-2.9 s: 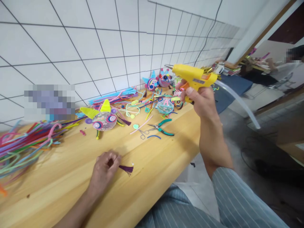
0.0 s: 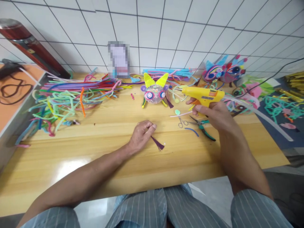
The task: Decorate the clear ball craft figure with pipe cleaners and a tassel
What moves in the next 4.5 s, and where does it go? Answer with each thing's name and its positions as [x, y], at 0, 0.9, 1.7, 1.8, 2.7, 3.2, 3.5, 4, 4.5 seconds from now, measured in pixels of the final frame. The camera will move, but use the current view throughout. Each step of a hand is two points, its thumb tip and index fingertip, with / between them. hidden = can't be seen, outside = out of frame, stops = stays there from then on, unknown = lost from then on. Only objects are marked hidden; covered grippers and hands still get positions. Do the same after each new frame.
yellow hot glue gun: [204, 96] [208, 103] [199, 104] [197, 107] [232, 134] stops
dark purple tassel: [158, 144] [158, 144] [154, 139] [153, 140] [157, 144] [171, 152] [165, 147] [167, 141] [164, 139]
left hand: [155, 125]/[150, 133] [148, 126]/[142, 131] [161, 134]/[154, 133] [161, 135]/[153, 130] [163, 137]/[157, 139] [179, 143]/[170, 143] [176, 140]/[168, 142] [172, 141]/[168, 140] [170, 136]/[166, 136]
right hand: [193, 107]/[192, 101] [199, 112]/[196, 109] [194, 113]/[190, 110] [193, 115]/[189, 113] [227, 140]/[227, 135] [177, 155]/[177, 143] [167, 151]/[166, 155] [165, 144]/[166, 151] [161, 144]/[163, 150]

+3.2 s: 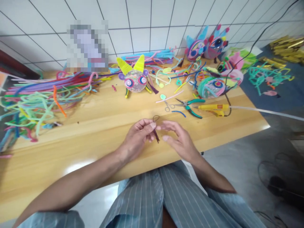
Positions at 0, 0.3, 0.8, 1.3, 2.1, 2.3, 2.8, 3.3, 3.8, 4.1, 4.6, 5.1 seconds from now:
dark purple tassel: [156, 134] [152, 131] [152, 126] [148, 124] [137, 119] [138, 120] [140, 121] [140, 122] [141, 123] [141, 124] [137, 121] [139, 121]
left hand: [160, 124]/[154, 126] [156, 122]/[152, 125] [154, 123]/[153, 124] [151, 118]/[148, 120] [146, 116]/[146, 120] [146, 117]/[147, 121] [147, 118]/[148, 121] [146, 118]/[148, 121] [146, 118]/[148, 120] [146, 118]/[149, 121] [143, 117]/[145, 121] [144, 118]/[146, 121]
right hand: [163, 137]/[163, 125] [154, 135]/[154, 138] [149, 128]/[153, 134] [147, 129]/[150, 135] [151, 114]/[148, 115] [150, 115]/[148, 117] [152, 115]/[152, 117] [151, 115]/[153, 117] [151, 115]/[153, 118] [152, 115]/[153, 117] [160, 116]/[162, 118] [218, 113]/[230, 112]

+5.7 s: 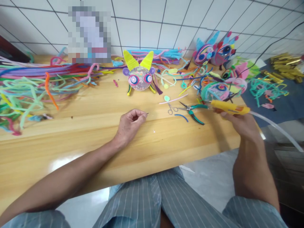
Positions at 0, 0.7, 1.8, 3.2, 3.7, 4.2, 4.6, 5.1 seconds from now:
yellow hot glue gun: [231, 108] [183, 97] [171, 103] [171, 102] [170, 101] stops
dark purple tassel: [138, 117] [142, 116] [143, 118] stops
left hand: [146, 116]/[144, 118] [150, 99]/[147, 105] [151, 101]/[149, 104] [151, 103]/[150, 104] stops
right hand: [217, 112]/[217, 111] [176, 104]/[175, 100] [171, 109]/[169, 106] [171, 109]/[170, 107] [171, 109]/[168, 105] [169, 111]/[169, 105] [169, 110]/[169, 105] [172, 107]/[169, 102]

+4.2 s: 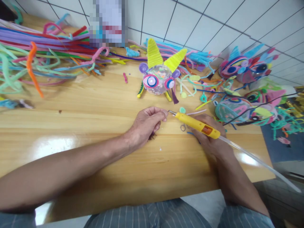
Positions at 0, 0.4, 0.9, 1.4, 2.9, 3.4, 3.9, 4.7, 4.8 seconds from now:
yellow hot glue gun: [199, 126] [199, 126] [201, 125] outside outside [271, 137] [272, 138] [272, 141] [272, 141]
dark purple tassel: [152, 134] [153, 134] [153, 133] [154, 134] [156, 137] [156, 137] [156, 138] [157, 136] [152, 136]
left hand: [165, 115]/[165, 116] [165, 115]/[165, 116] [165, 115]/[164, 117] [172, 117]/[163, 119] [174, 123]/[166, 122] [174, 123]/[164, 120] [174, 124]/[165, 121] [174, 120]/[165, 120] [170, 117]/[163, 117]
right hand: [186, 131]/[188, 123] [187, 129]/[189, 123] [191, 125]/[189, 120] [277, 125]/[262, 116] outside [261, 132]/[260, 133] unknown

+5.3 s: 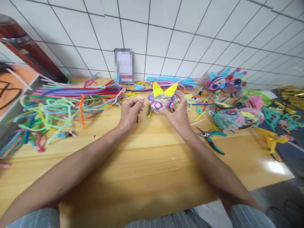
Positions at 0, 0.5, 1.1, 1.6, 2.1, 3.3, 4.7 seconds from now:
clear ball figure with yellow ears: [163, 104] [163, 105] [165, 105] [167, 98] stops
left hand: [143, 102]/[142, 104] [149, 99]/[147, 103] [153, 103]/[150, 106] [151, 103]/[154, 108] [157, 113]/[160, 116] [157, 114]/[162, 115] [157, 114]/[162, 115]
right hand: [158, 109]/[175, 93] [156, 111]/[169, 97] [156, 111]/[172, 98] [159, 111]/[181, 94] [159, 114]/[184, 92] stops

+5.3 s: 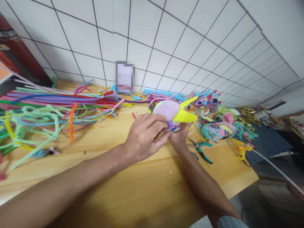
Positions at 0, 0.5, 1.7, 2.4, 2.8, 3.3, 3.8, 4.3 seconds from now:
clear ball figure with yellow ears: [168, 113] [165, 113] [164, 113] [164, 116] [162, 118] [160, 116] stops
left hand: [168, 129]/[167, 129] [162, 125]/[162, 124] [159, 122]/[160, 123] [157, 120]/[156, 122] [159, 116]/[151, 118] [157, 111]/[149, 112] [159, 113]/[152, 115] [157, 112]/[152, 115]
right hand: [161, 129]/[181, 110] [156, 128]/[177, 111] [156, 123]/[174, 110] [154, 123]/[171, 111] [155, 126]/[168, 114] [153, 122]/[165, 112] [158, 114]/[161, 102] [147, 116]/[152, 111]

